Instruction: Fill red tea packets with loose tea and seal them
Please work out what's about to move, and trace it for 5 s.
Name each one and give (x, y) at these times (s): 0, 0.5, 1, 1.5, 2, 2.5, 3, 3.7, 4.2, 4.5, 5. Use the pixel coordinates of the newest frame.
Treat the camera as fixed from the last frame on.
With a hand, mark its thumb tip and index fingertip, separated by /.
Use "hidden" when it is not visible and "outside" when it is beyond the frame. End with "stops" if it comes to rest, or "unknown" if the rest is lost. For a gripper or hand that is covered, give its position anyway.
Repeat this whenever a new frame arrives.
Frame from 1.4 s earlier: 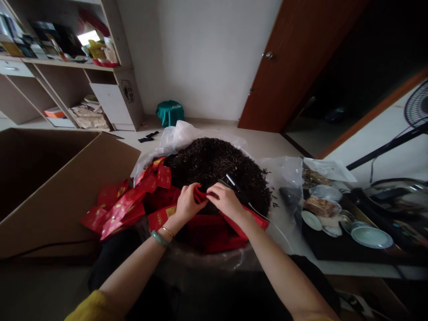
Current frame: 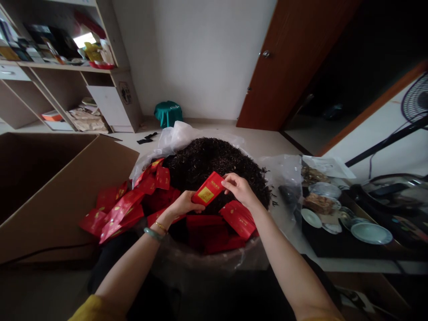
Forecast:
red tea packet: (208, 190) (202, 199) (205, 201) (207, 200) (209, 201) (209, 195) (204, 194) (207, 197) stops
black handheld heat sealer: (235, 187) (235, 187) (235, 187) (235, 187) (235, 187) (235, 187) (229, 185) (220, 190) stops
left hand: (207, 210)/(204, 203) (209, 207)/(207, 193) (207, 199)/(206, 193) (206, 195)/(206, 194) (206, 193)/(206, 194) (215, 205)/(212, 194) (213, 201)/(210, 196) (214, 206)/(211, 201) stops
right hand: (220, 182)/(224, 186) (209, 201)/(209, 202) (212, 201)/(211, 201) (216, 195)/(212, 185) (213, 195)/(215, 195) (212, 192)/(212, 194) (227, 191)/(230, 179) (218, 200)/(216, 186) (218, 195)/(216, 188) stops

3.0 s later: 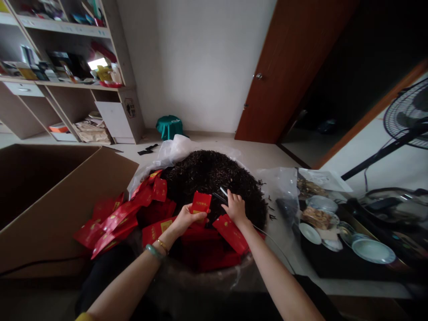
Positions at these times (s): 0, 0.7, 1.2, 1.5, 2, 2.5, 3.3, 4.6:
red tea packet: (200, 207) (203, 210) (203, 212) (202, 211) (203, 213) (204, 212) (198, 212) (202, 220)
black handheld heat sealer: (226, 197) (215, 203) (214, 203) (214, 203) (214, 203) (214, 203) (224, 196) (224, 200)
left hand: (208, 214)/(206, 209) (209, 219)/(208, 214) (210, 219)/(209, 213) (209, 218)/(208, 213) (210, 221)/(210, 214) (210, 219)/(209, 214) (203, 206)/(201, 203) (204, 210)/(203, 199)
right hand: (224, 204)/(227, 191) (214, 214)/(212, 198) (214, 208)/(212, 201) (213, 213)/(211, 199) (214, 210)/(212, 200) (214, 210)/(214, 201) (223, 203)/(224, 191) (204, 212)/(204, 207)

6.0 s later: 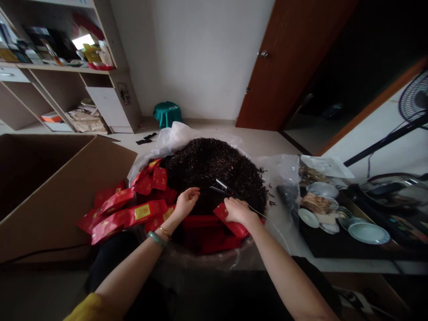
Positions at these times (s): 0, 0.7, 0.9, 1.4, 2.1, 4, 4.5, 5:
red tea packet: (227, 218) (202, 196) (205, 198) (206, 205) (209, 199) (206, 198) (203, 202) (202, 201)
left hand: (198, 196)/(199, 190) (204, 196)/(206, 190) (205, 197)/(207, 193) (208, 203)/(208, 195) (206, 199)/(205, 205) (199, 204)/(205, 188) (198, 206)/(206, 193) (198, 208)/(204, 193)
right hand: (227, 217)/(224, 205) (214, 200)/(201, 199) (216, 193)/(212, 177) (213, 193)/(210, 193) (216, 193)/(222, 200) (208, 194)/(201, 193) (206, 194)/(196, 200) (205, 195)/(199, 201)

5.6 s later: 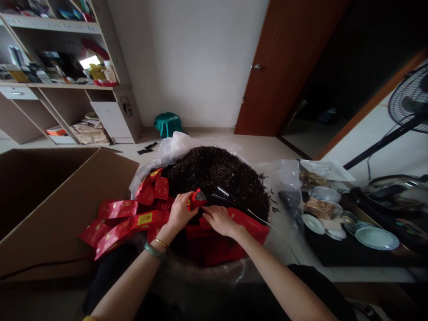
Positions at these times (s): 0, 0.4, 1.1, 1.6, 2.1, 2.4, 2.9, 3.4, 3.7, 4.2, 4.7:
pinch of loose dark tea: hidden hidden (203, 202) (216, 197) (206, 193) (205, 194) (203, 192) hidden hidden hidden hidden
left hand: (195, 205)/(194, 193) (193, 203)/(192, 191) (191, 202)/(190, 191) (194, 203)/(192, 192) (197, 205)/(195, 193) (197, 206)/(195, 194) (198, 207)/(197, 194) (200, 208)/(196, 193) (199, 207)/(198, 187) (198, 207)/(191, 185) (202, 208)/(191, 185)
right hand: (205, 211)/(201, 209) (208, 221)/(206, 206) (196, 221)/(195, 202) (212, 203)/(211, 195) (202, 196)/(199, 188) (206, 196)/(201, 190) (203, 197)/(196, 188) (209, 196)/(202, 193) (202, 204)/(200, 202) (199, 206)/(198, 202) (205, 197)/(200, 195)

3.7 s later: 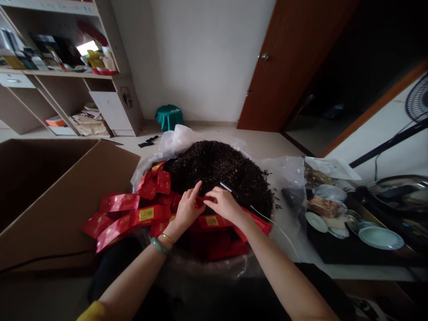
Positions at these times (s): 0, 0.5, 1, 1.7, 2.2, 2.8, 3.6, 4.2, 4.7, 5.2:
black handheld heat sealer: (231, 192) (231, 192) hidden hidden hidden hidden (229, 195) (218, 197) (214, 197) (214, 197)
left hand: (201, 203)/(201, 182) (200, 202)/(194, 180) (204, 203)/(193, 180) (207, 201)/(205, 195) (210, 202)/(206, 200) (203, 194)/(202, 195) (209, 203)/(207, 201) (212, 208)/(209, 205) stops
right hand: (205, 200)/(203, 197) (202, 201)/(201, 198) (208, 193)/(203, 190) (214, 190)/(209, 188) (212, 191)/(208, 187) (204, 194)/(201, 192) (230, 199)/(230, 188) (219, 203)/(216, 192) (217, 202)/(213, 196) (217, 201)/(212, 196)

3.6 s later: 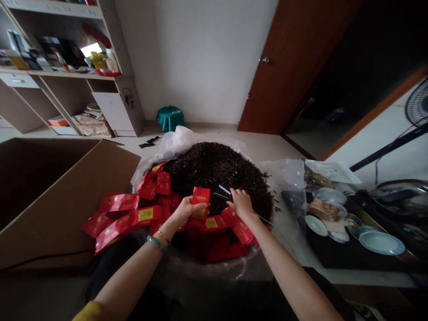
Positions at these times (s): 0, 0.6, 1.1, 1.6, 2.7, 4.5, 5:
red tea packet: (200, 202) (201, 207) (203, 210) (203, 210) (201, 218) (165, 165) (144, 199)
red tea packet: (213, 223) (213, 223) (213, 223) (213, 223) (213, 223) hidden (209, 210)
black handheld heat sealer: (229, 196) (217, 198) (213, 199) (214, 198) (212, 199) hidden (223, 192)
left hand: (208, 204)/(206, 202) (211, 210)/(208, 207) (213, 212)/(210, 209) (212, 212)/(210, 209) (208, 203)/(206, 204) unknown
right hand: (229, 200)/(229, 189) (218, 204)/(215, 193) (217, 203)/(212, 198) (216, 203)/(212, 197) (216, 203)/(212, 196) (208, 205)/(208, 180) (217, 213)/(216, 205)

